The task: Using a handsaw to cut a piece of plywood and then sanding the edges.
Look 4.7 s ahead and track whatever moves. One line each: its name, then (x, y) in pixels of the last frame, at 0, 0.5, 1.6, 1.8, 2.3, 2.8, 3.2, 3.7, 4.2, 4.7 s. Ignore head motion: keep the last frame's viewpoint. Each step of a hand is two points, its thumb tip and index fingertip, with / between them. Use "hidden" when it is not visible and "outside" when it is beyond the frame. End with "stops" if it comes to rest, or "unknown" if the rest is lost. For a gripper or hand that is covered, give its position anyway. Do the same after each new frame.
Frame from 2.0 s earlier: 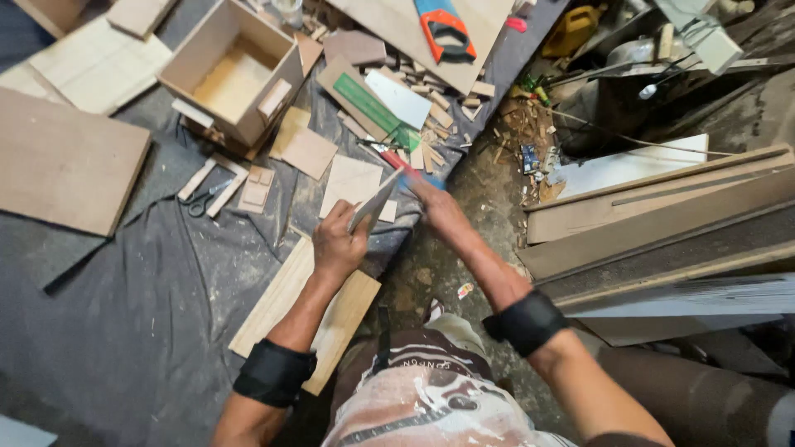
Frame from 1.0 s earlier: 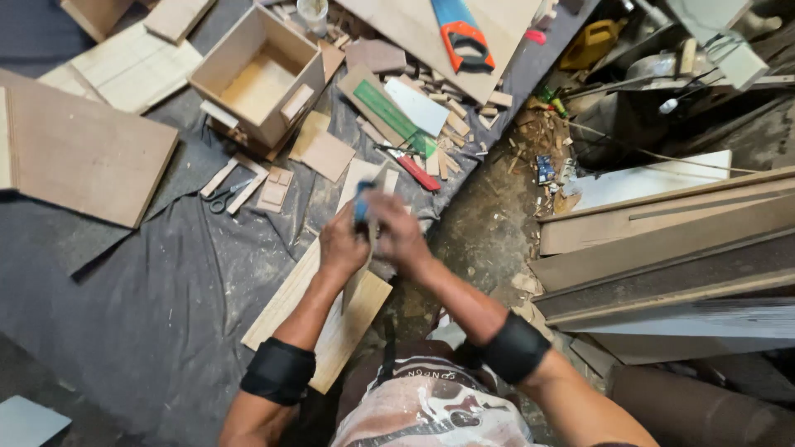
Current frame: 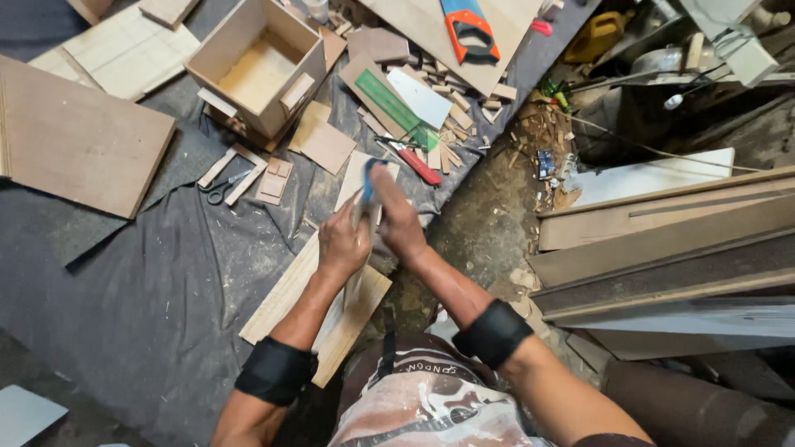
light rectangular plywood panel: (361, 217) (365, 223) (386, 236) (390, 225) (401, 240) (394, 224) (375, 169) (397, 207) (391, 230) (366, 204)
folded blue-backed sandpaper: (370, 178) (379, 174) (383, 199) (475, 169) (381, 175) (474, 151) (465, 231) (467, 218) (466, 195) (482, 217)
left hand: (366, 214)/(364, 190) (367, 223)/(362, 192) (372, 240)/(374, 236) (374, 235)/(374, 231) (385, 219)/(383, 196) (366, 203)/(361, 185) (327, 169)/(309, 152) (390, 202)/(358, 164) (419, 200)/(385, 201) (381, 168)/(346, 176)
right hand: (379, 205)/(374, 169) (388, 206)/(375, 172) (416, 234)/(392, 210) (473, 198)/(459, 172) (398, 224)/(378, 188) (465, 188)/(464, 155) (488, 205)/(457, 209) (451, 214)/(446, 208) (460, 214)/(461, 186) (491, 241)/(478, 212)

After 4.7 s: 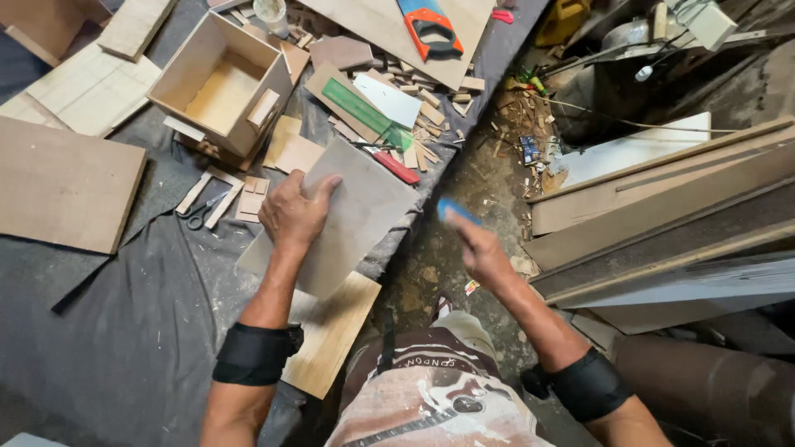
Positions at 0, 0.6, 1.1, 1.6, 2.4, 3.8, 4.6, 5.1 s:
light rectangular plywood panel: (333, 217) (361, 214) (364, 196) (270, 207) (247, 141) (206, 93) (209, 85) (212, 88)
folded blue-backed sandpaper: (457, 214) (427, 185) (424, 175) (392, 231) (336, 238) stops
left hand: (342, 180)/(310, 192) (338, 173)/(328, 182) (327, 169)/(330, 174) (221, 217)/(210, 209) (211, 191)/(189, 182) (177, 150)/(166, 150) (156, 97)/(124, 90) (163, 95)/(141, 95)
right hand: (463, 238)/(446, 211) (447, 210)/(432, 196) (423, 217)/(425, 190) (398, 245)/(401, 223) (300, 91)/(288, 70) (240, 35)/(235, 32) (246, 30)/(243, 29) (252, 34)/(250, 36)

